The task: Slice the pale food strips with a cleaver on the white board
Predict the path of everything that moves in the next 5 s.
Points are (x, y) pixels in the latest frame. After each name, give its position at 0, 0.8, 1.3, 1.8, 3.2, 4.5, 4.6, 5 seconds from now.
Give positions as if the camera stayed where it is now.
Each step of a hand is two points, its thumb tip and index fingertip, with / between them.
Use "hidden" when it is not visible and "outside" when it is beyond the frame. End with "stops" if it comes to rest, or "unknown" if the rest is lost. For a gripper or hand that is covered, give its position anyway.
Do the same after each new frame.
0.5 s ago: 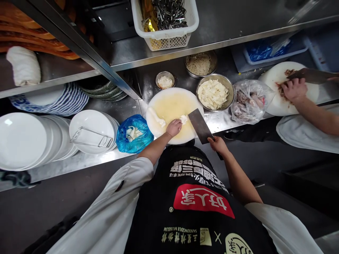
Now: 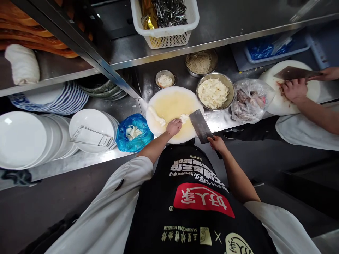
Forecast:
steel cleaver: (203, 128) (204, 127) (206, 127) (205, 126) (203, 123) (191, 128) (192, 127) (189, 129)
short pale food piece: (184, 119) (184, 119) (184, 119) hidden (181, 119) (177, 121) stops

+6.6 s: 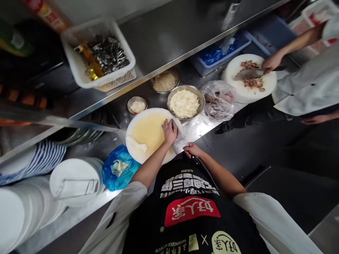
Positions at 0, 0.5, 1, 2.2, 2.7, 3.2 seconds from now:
steel cleaver: (180, 140) (185, 128) (168, 141) stops
right hand: (182, 148)/(185, 149) (189, 140)/(193, 142) (175, 158)/(175, 154) (172, 159)/(173, 154) stops

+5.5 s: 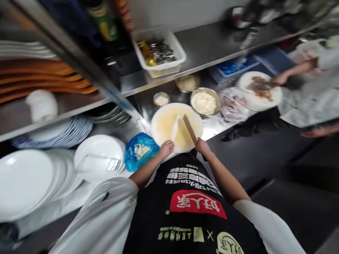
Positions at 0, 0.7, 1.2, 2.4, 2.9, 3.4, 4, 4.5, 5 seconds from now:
steel cleaver: hidden (190, 131) (191, 130) (191, 130) (184, 123) (183, 119) (186, 128) (184, 130) (188, 138)
long pale food strip: (175, 129) (174, 128) (174, 124) (172, 118) (173, 124) stops
left hand: (172, 148)/(174, 147) (171, 147)/(173, 145) (169, 132)/(171, 131) (175, 131)/(179, 131) (176, 146)/(180, 142) (177, 146)/(179, 143) (176, 145)/(179, 143) stops

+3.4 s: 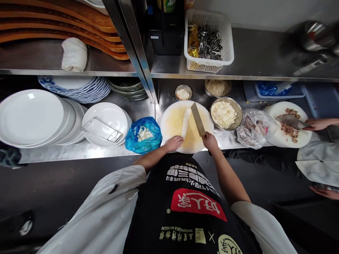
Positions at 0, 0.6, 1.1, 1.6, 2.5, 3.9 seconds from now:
steel cleaver: (199, 122) (197, 131) (195, 133) (195, 142) (193, 142) (199, 113)
left hand: (181, 144)/(184, 142) (181, 143)/(183, 142) (180, 143)/(182, 144) (180, 143)/(181, 144) (180, 143)/(182, 144) (181, 137)/(182, 138)
right hand: (203, 136)/(202, 137) (202, 143)/(202, 144) (202, 148)/(201, 150) (201, 158)/(201, 159) (202, 156)/(202, 157) (206, 127)/(206, 129)

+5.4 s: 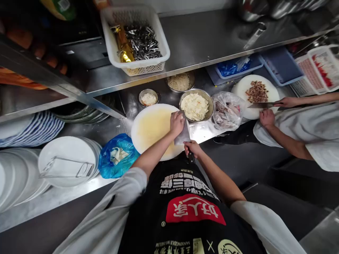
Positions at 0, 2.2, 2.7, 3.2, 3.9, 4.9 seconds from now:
steel cleaver: (183, 132) (181, 140) (186, 137) (189, 136) (179, 123) (184, 130)
long pale food strip: hidden hidden (116, 121) (171, 119) (163, 128) (158, 134)
right hand: (183, 141)/(186, 144) (188, 159)/(188, 148) (194, 152)/(192, 141) (200, 153)/(196, 144) (188, 135)/(184, 130) (194, 140)/(195, 142)

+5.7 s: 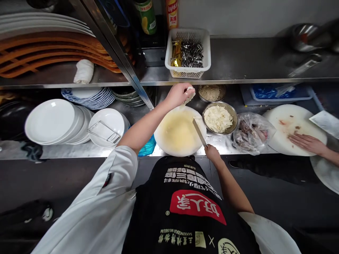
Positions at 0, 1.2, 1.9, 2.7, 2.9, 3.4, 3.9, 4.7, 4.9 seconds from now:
steel cleaver: (200, 135) (188, 134) (179, 134) (178, 148) (176, 153) (180, 148) (173, 157) (186, 155) (196, 148)
long pale food strip: (189, 95) (177, 132) (176, 126) stops
left hand: (188, 88)/(187, 94) (173, 143)/(174, 143) (163, 133)/(166, 133) (180, 132)/(185, 125) (180, 134)/(185, 125) (181, 135)/(186, 126) (182, 135)/(186, 125) (173, 134)/(181, 131) (180, 135)/(185, 134)
right hand: (206, 147)/(206, 149) (192, 140)/(196, 143) (191, 143)/(189, 140) (189, 157)/(187, 152) (188, 163)/(186, 157) (189, 158)/(188, 152) (183, 166)/(181, 159) (199, 167)/(197, 161) (202, 165)/(201, 162)

